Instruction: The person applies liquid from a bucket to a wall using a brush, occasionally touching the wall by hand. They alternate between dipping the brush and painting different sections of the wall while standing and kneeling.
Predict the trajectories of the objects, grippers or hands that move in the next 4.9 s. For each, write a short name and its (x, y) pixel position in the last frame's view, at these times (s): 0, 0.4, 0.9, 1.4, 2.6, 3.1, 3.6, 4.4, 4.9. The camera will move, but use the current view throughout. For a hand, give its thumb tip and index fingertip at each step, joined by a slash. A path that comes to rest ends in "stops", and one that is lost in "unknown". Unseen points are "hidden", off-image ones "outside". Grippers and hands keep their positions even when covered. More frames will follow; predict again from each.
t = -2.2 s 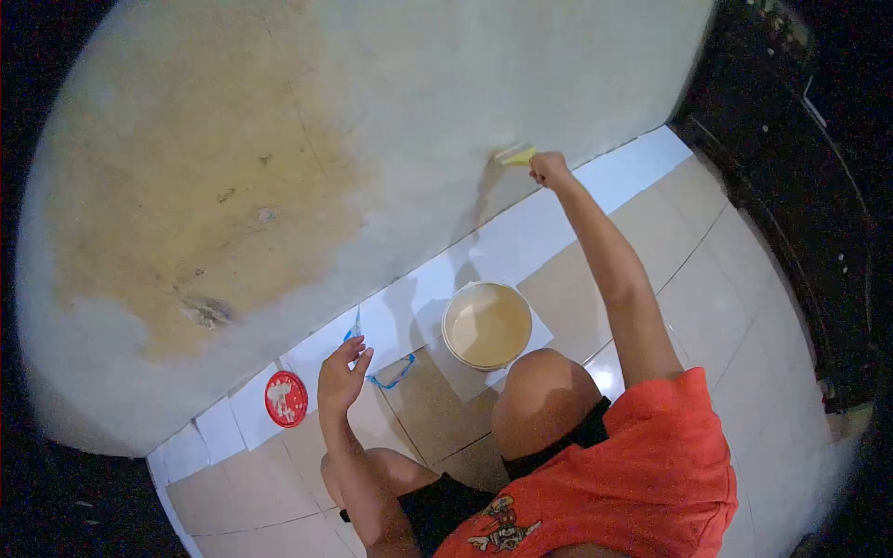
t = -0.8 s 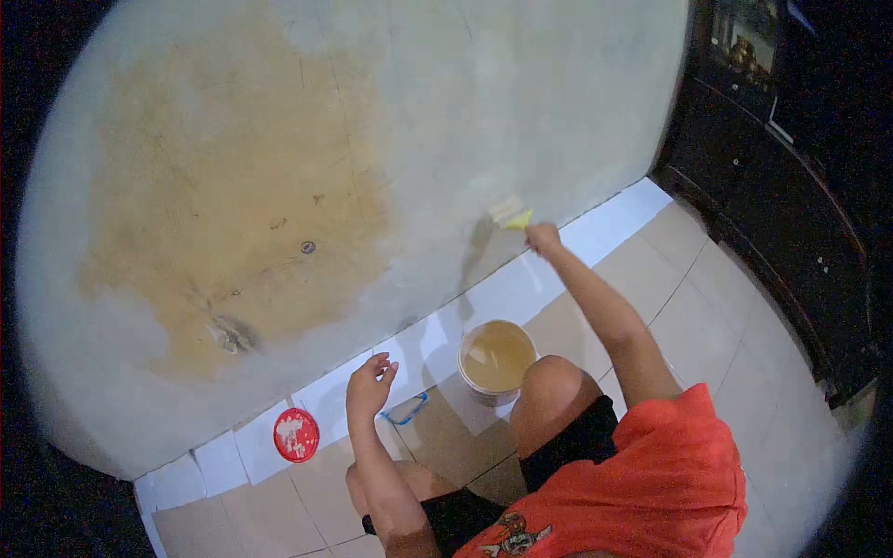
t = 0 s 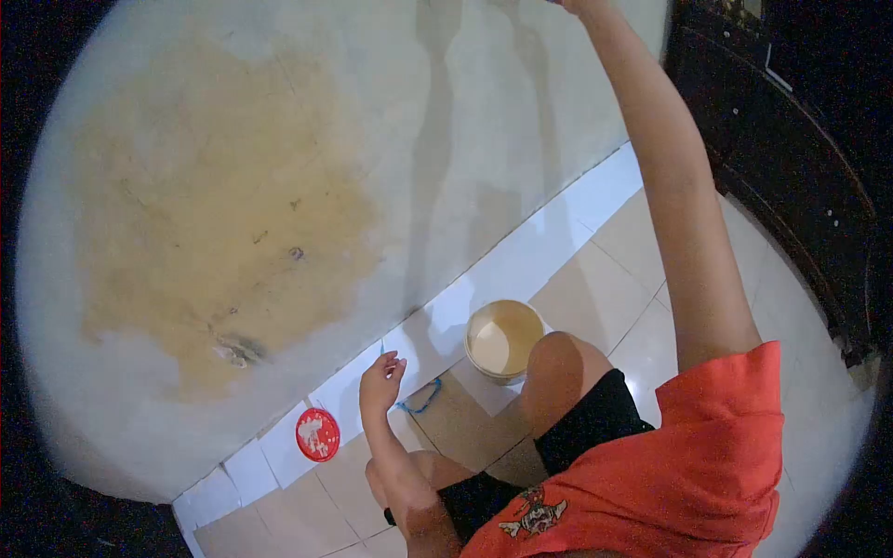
wide paintbrush with yellow handle: (507, 127) (505, 89) (525, 174) (520, 12) (530, 172) (528, 46) (522, 41) (542, 205) (550, 119)
left hand: (404, 362)/(394, 354) (402, 366)/(391, 358) (403, 366)/(392, 358) (400, 361)/(392, 353) (405, 370)/(394, 364) (411, 358)/(401, 352) (409, 362)/(399, 355) (373, 369)/(363, 364) (381, 350)/(369, 345)
right hand: outside (525, 109)/(524, 114) (538, 183)/(539, 192) (541, 15)/(540, 26) (538, 177)/(542, 188) (545, 47)/(548, 53) (540, 60)/(538, 64) (552, 215)/(555, 219) (560, 124)/(561, 134)

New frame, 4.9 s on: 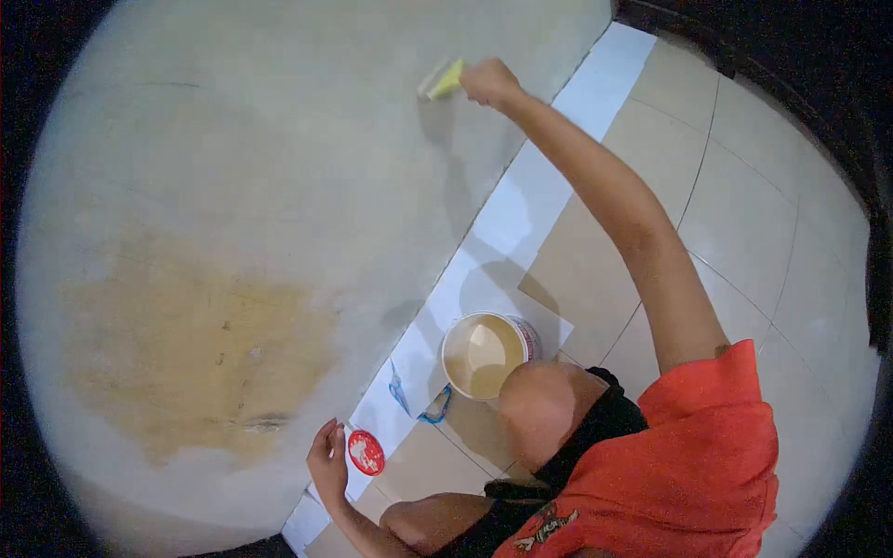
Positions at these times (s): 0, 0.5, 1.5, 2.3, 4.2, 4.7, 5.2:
wide paintbrush with yellow handle: (446, 80) (458, 99) (476, 134) hidden hidden (381, 114) (471, 165)
left hand: (339, 431)/(333, 424) (354, 419)/(351, 413) (342, 436)/(340, 429) unknown
right hand: (462, 79)/(470, 91) outside (487, 142)/(500, 143) unknown

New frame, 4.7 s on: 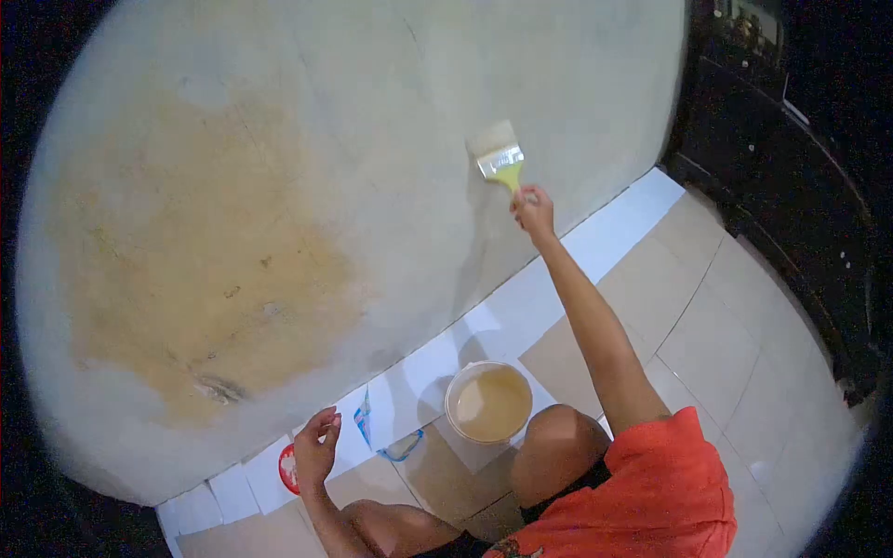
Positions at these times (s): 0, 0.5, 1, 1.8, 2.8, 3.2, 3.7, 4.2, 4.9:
wide paintbrush with yellow handle: (502, 165) (531, 240) (526, 114) (527, 102) (491, 167) (424, 17) (407, 35) (477, 214) (460, 193)
left hand: (338, 421)/(332, 412) (347, 412)/(343, 402) (356, 397)/(353, 387) (353, 407)/(349, 398) (360, 398)/(354, 386) (371, 390)/(366, 378) (365, 396)/(358, 381) (359, 409)/(353, 396) (365, 397)/(359, 385)
right hand: (515, 191)/(517, 193) (539, 247)/(541, 254) (543, 107)/(548, 116) (546, 127)/(544, 131) (498, 177)/(507, 181) outside/(453, 8) (439, 61)/(441, 70) (490, 237)/(494, 238) (465, 192)/(470, 199)

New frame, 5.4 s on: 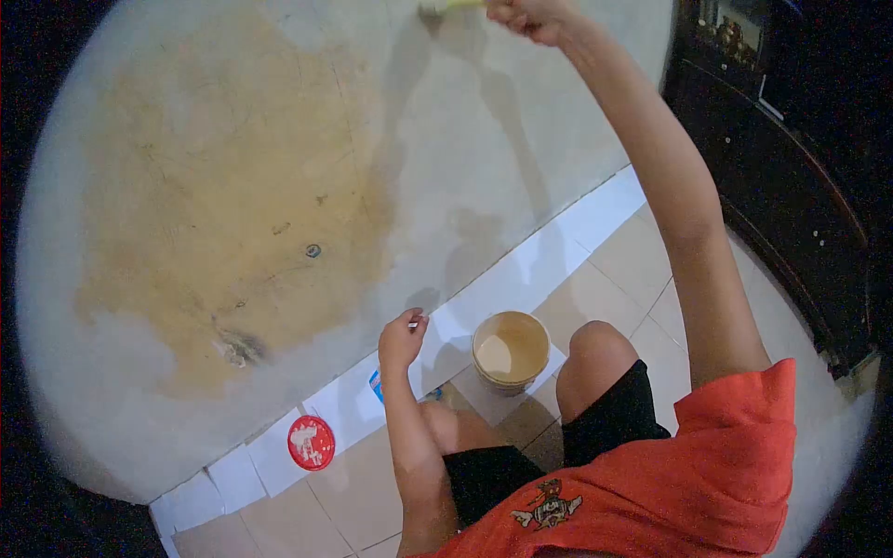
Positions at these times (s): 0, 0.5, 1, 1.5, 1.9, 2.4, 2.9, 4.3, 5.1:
wide paintbrush with yellow handle: (455, 4) (440, 86) (497, 235) (498, 181) (493, 32) (495, 93) (499, 224) (455, 135) (514, 266)
left hand: (425, 319)/(418, 310) (413, 329)/(407, 321) (404, 340)/(394, 333) (411, 333)/(403, 326) (416, 327)/(409, 320) (408, 335)/(400, 327) (383, 362)/(376, 357) (401, 343)/(394, 337) (388, 358)/(381, 354)
right hand: outside/(487, 9) (458, 114)/(462, 116) (512, 248)/(516, 249) (503, 178)/(504, 182) (518, 29)/(513, 39) (512, 115)/(514, 119) (509, 242)/(512, 240) (481, 166)/(483, 164) (522, 277)/(528, 278)

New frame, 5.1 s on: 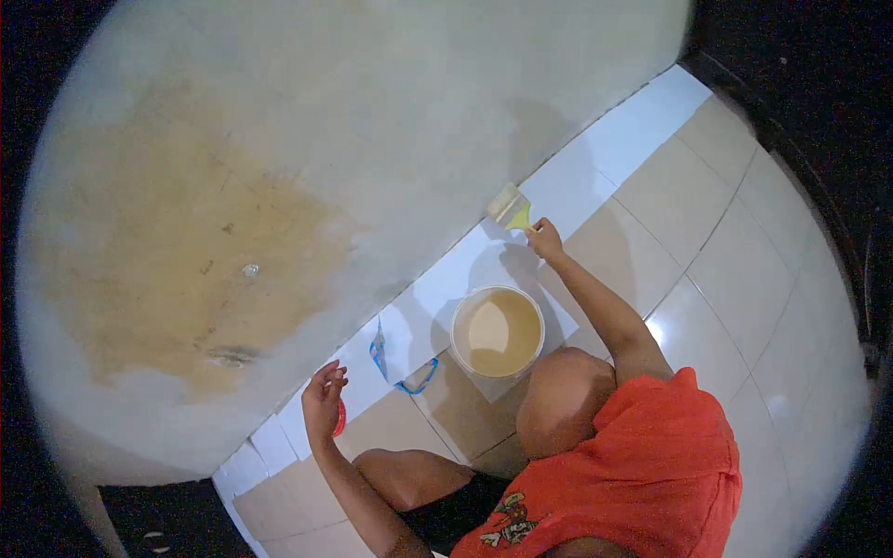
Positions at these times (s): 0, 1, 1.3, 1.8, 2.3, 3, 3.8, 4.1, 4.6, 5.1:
wide paintbrush with yellow handle: (515, 213) outside outside (508, 117) (406, 50) outside (525, 182) (468, 246) (452, 313) (707, 441)
left hand: (339, 374)/(337, 364) (368, 342)/(365, 329) (358, 349)/(356, 336) (355, 353)/(351, 341) (362, 348)/(359, 335) (358, 349)/(354, 335) (424, 379)/(413, 363) (459, 398)/(451, 387) (476, 477)/(478, 459) unknown

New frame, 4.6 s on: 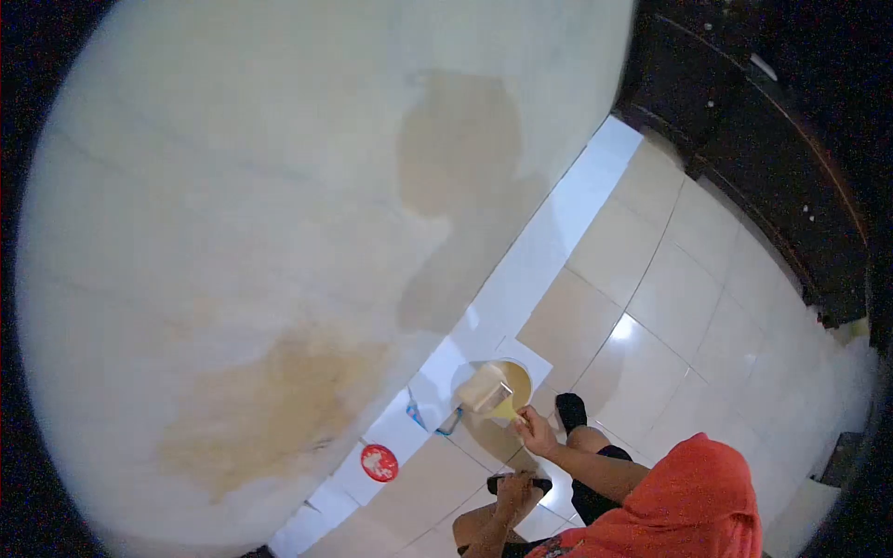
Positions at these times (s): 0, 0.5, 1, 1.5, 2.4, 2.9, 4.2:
wide paintbrush with yellow handle: (497, 400) (577, 453) (740, 390) (772, 375) (773, 314) (707, 343) (504, 394)
left hand: (524, 472)/(522, 463) outside unknown
right hand: (518, 420)/(520, 415) (607, 481)/(613, 468) (758, 428)/(754, 421) (790, 402)/(786, 397) (783, 354)/(781, 350) (721, 386)/(720, 377) (507, 400)/(513, 400)

